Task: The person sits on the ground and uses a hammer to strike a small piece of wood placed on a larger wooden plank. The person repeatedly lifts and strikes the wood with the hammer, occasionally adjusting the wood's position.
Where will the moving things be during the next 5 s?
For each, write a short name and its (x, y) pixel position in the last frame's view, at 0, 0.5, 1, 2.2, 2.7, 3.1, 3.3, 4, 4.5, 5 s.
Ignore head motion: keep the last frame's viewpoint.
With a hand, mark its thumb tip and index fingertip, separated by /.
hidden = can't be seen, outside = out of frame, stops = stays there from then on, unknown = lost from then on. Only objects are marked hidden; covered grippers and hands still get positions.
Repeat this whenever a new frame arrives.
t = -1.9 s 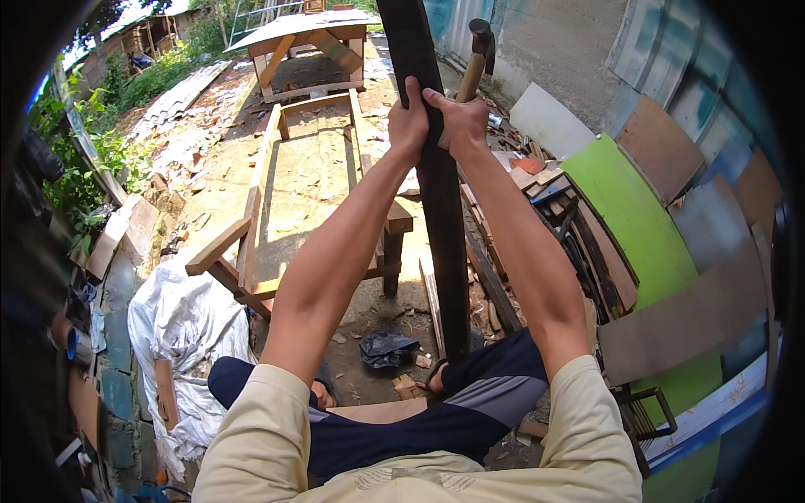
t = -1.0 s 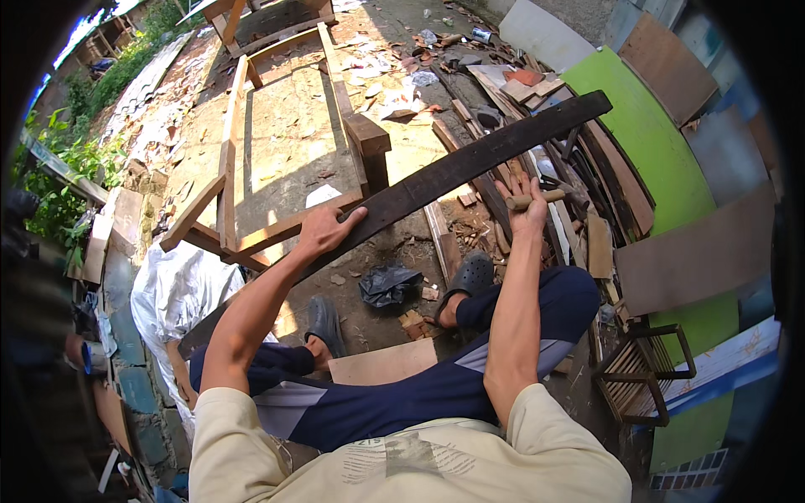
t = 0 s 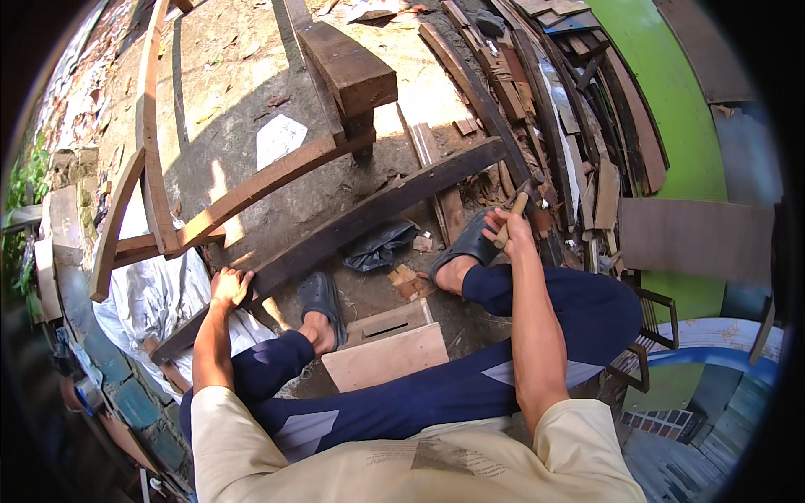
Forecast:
long dark wooden plank: (321, 243) (321, 208) (341, 197) (346, 261) (347, 252) (340, 256) (337, 256) stops
claw hammer with wooden handle: (514, 214) (508, 210) (502, 213) (526, 217) (505, 206) (475, 215) (482, 205) (481, 196) (491, 183) (471, 195)
left hand: (255, 272)/(244, 275) (367, 194)/(342, 173) (367, 205)/(350, 176) (370, 266)/(363, 227) (379, 262)/(360, 221) (382, 268)/(366, 223) (384, 269)/(369, 223) (388, 272)/(370, 228) unknown
right hand: (498, 210)/(495, 209) (488, 218)/(487, 220) (483, 223)/(484, 227) (514, 233)/(522, 249) (503, 218)/(511, 206) (485, 227)/(481, 213) (491, 219)/(490, 202) (494, 195)/(496, 185) (503, 182)/(505, 174) (477, 203)/(484, 205)

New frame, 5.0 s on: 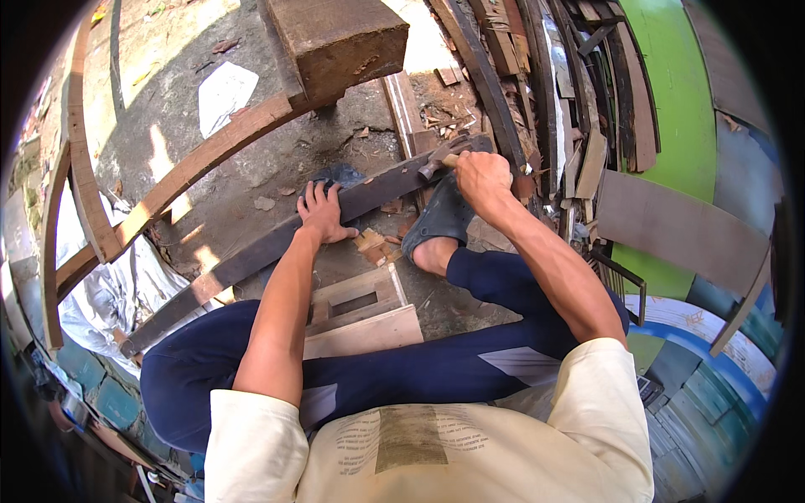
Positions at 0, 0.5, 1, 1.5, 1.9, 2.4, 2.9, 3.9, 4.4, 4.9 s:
long dark wooden plank: (289, 233) (289, 232) (288, 232) (288, 231) (290, 236) (309, 261) (309, 261) (333, 186) (333, 186) (406, 186)
claw hammer with wooden handle: (453, 160) (452, 168) (476, 146) (455, 160) (436, 214) (420, 276) (417, 285) (431, 299) (436, 298) (462, 295)
right hand: (460, 170)/(467, 171) (467, 171)/(473, 160) (490, 149)/(496, 138) (465, 173)/(470, 168) (448, 230)/(453, 215) (440, 287)/(450, 285) (432, 295)/(435, 291) (433, 319)/(432, 319) (441, 319)/(438, 318) (456, 327)/(463, 322)

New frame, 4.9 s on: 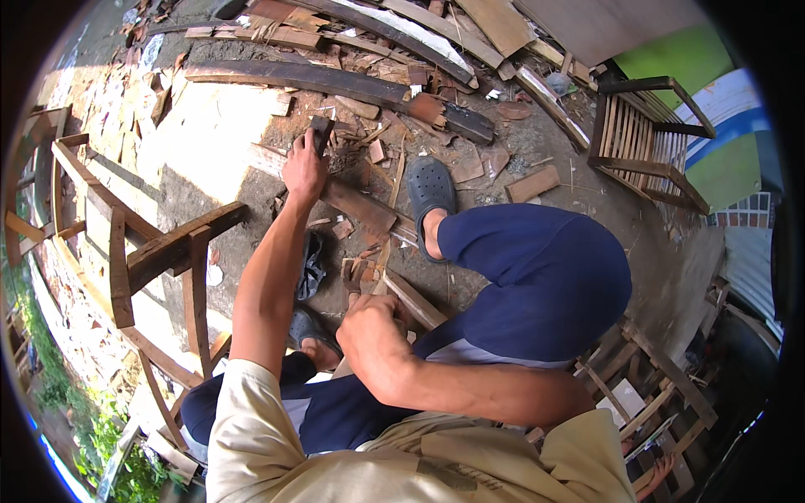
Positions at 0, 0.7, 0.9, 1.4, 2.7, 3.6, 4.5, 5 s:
long dark wooden plank: (297, 233) (291, 250) (282, 253) (291, 275) (294, 281) (324, 258) (313, 245) (314, 247)
claw hammer with wooden handle: (358, 302) (378, 292) (378, 291) (382, 276) (445, 232) (449, 181) (418, 162) (420, 159)
left hand: (326, 158)/(311, 129) (300, 171)/(296, 137) (281, 158)/(282, 139) (335, 177)/(307, 132) (315, 170)/(317, 167) (371, 203)/(337, 194) (358, 215)/(337, 193) (359, 216)/(339, 193)
right hand: (368, 334)/(380, 323) (391, 336)/(397, 327) (388, 342)/(391, 325) (394, 295)/(393, 287) (467, 241)/(466, 220) (455, 199)/(470, 206) (417, 175)/(423, 159) (410, 166)/(420, 159)

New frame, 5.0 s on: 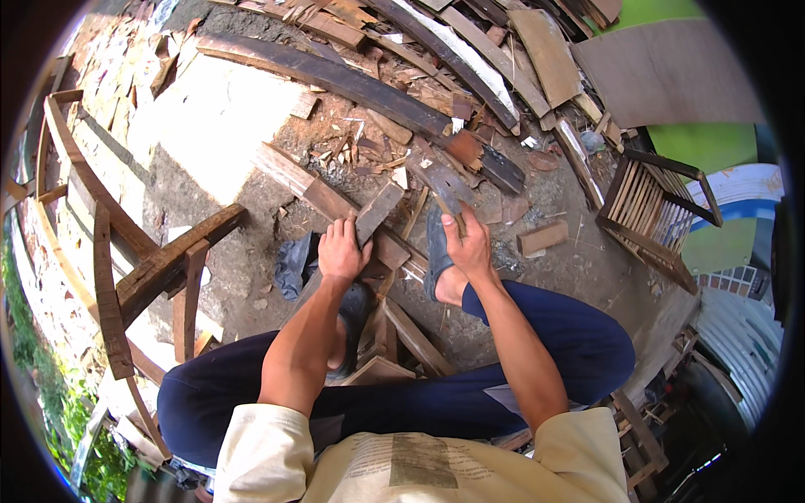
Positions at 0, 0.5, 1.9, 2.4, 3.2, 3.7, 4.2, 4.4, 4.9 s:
claw hammer with wooden handle: (452, 207) (437, 205) (423, 196) (432, 203) (445, 196) (435, 205) (438, 195) (458, 194) (430, 199)
right hand: (442, 215)/(450, 205) (429, 211)/(440, 204) (425, 202)/(440, 200) (430, 216)/(443, 214) (439, 209)/(447, 210) (432, 214)/(439, 224) (433, 202)/(421, 220) (452, 197)/(429, 213) (435, 194)/(417, 216)

